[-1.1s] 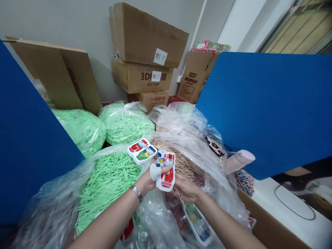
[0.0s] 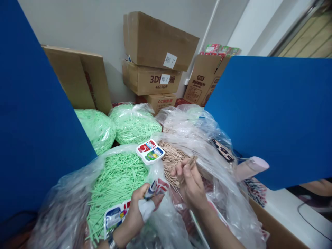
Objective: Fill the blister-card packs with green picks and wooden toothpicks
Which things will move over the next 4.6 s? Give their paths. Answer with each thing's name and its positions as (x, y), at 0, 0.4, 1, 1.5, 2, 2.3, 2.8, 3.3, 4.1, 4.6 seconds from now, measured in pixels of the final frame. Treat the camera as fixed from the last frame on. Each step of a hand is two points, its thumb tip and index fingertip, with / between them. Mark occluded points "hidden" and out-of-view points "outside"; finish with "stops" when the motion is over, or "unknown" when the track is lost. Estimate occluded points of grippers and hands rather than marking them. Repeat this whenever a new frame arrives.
red and green printed pack: (157, 189) (148, 190) (137, 192) (116, 231) (124, 223) (121, 222) (120, 222) (121, 220) (121, 221) (118, 221)
bunch of wooden toothpicks: (187, 168) (161, 176) hidden hidden hidden hidden hidden hidden hidden hidden
left hand: (162, 194)/(157, 198) (153, 194)/(144, 202) (142, 198)/(135, 198) (123, 228)/(119, 237) (119, 242)/outside (114, 241)/outside (113, 240)/outside (115, 239)/outside (116, 240)/outside (113, 239)/outside
right hand: (185, 167)/(180, 167) (161, 175)/(153, 176) (145, 188)/(137, 171) (115, 230)/(127, 226) (120, 183)/(118, 184) (120, 185)/(120, 186) (121, 185)/(121, 186) (126, 182)/(123, 184) (123, 186)/(122, 186) (121, 183)/(122, 184)

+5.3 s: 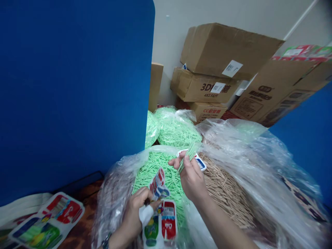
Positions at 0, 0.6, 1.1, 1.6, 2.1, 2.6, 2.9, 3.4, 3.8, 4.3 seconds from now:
red and green printed pack: (158, 188) (158, 181) (158, 180) (157, 181) (157, 179) (158, 184) (158, 187) (127, 173) (138, 178) (150, 184)
bunch of green picks: (188, 156) (177, 171) (163, 180) (165, 180) (161, 177) hidden hidden hidden hidden hidden
a few green picks: hidden hidden hidden hidden hidden hidden hidden hidden (161, 179) (169, 169)
left hand: (157, 199)/(150, 208) (158, 192)/(153, 201) (160, 191)/(154, 199) (159, 193)/(151, 200) (157, 191)/(150, 198) unknown
right hand: (186, 157)/(179, 156) (171, 174)/(162, 172) (171, 176)/(169, 158) (178, 159)/(176, 163) (174, 176)/(159, 163) (169, 176)/(166, 159) (164, 173)/(164, 173) (163, 180)/(162, 183) (164, 182)/(162, 185) (172, 169)/(176, 158)

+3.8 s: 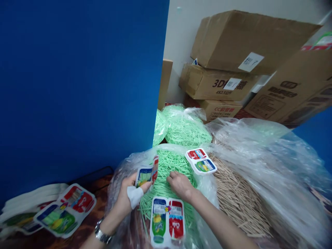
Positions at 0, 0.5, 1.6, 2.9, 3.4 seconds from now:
red and green printed pack: (147, 175) (158, 182) (159, 186) (118, 172) (119, 171)
red and green printed pack: (168, 221) (168, 221) (168, 221) (169, 216) (173, 216)
a few green picks: (169, 177) (179, 169) hidden hidden hidden
left hand: (151, 182)/(150, 179) (160, 189)/(159, 189) (157, 191)/(156, 183) (114, 176)/(101, 171) (170, 225)/(160, 186)
right hand: (172, 180)/(170, 184) (183, 169)/(187, 158) (170, 178)/(167, 173) (174, 199)/(175, 199) (176, 201)/(176, 207)

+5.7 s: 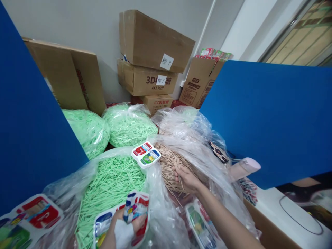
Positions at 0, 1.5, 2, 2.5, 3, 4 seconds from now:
red and green printed pack: (136, 216) (157, 187) (138, 214) (114, 238) (116, 241) (110, 223)
left hand: (143, 214)/(139, 221) (164, 192)/(160, 190) (138, 217)/(132, 225) outside outside (105, 243)/outside
right hand: (175, 167)/(172, 169) (171, 182)/(166, 165) (145, 212)/(146, 210) (114, 202)/(105, 207) (101, 203)/(103, 204) (106, 173)/(108, 176)

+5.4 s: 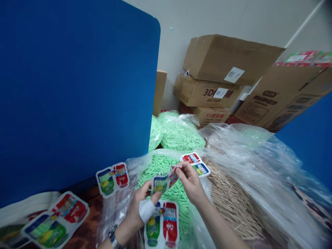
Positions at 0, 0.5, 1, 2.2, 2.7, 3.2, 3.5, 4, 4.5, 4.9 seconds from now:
red and green printed pack: (165, 181) (160, 188) (138, 197) (118, 182) stops
red and green printed pack: (161, 225) (161, 225) (161, 225) (168, 217) (172, 226) (182, 217) (185, 218) (182, 217) (209, 194) (244, 204)
left hand: (159, 191)/(159, 188) (160, 192)/(157, 190) (135, 201)/(137, 197) (157, 220)/(148, 191) (177, 232)/(174, 214) (191, 228)/(187, 224) (193, 230)/(189, 229) (191, 231)/(187, 224) (220, 200)/(217, 196) (260, 212)/(257, 206)
right hand: (176, 171)/(175, 171) (172, 177)/(173, 179) (164, 195)/(162, 196) (176, 196)/(170, 190) (179, 201)/(174, 207) (214, 212)/(206, 200) (221, 197)/(218, 196) (223, 198)/(219, 196) unknown

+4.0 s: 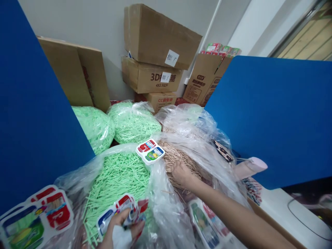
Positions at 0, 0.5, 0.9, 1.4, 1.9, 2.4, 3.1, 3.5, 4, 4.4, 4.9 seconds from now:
red and green printed pack: (136, 213) (151, 181) (179, 175) (151, 173) (151, 187) (164, 185) (168, 183) (169, 183) (134, 222) (129, 224) (119, 229)
bunch of wooden toothpicks: hidden hidden (186, 198) (182, 187) (168, 188) (196, 168) (182, 175) hidden hidden hidden hidden
left hand: (145, 221)/(142, 216) (161, 183)/(161, 179) (189, 177)/(189, 172) (161, 173)/(159, 168) (160, 188)/(156, 189) (169, 193)/(166, 192) (173, 191)/(170, 191) (167, 192)/(162, 186) (137, 223)/(134, 234) (117, 248)/outside outside

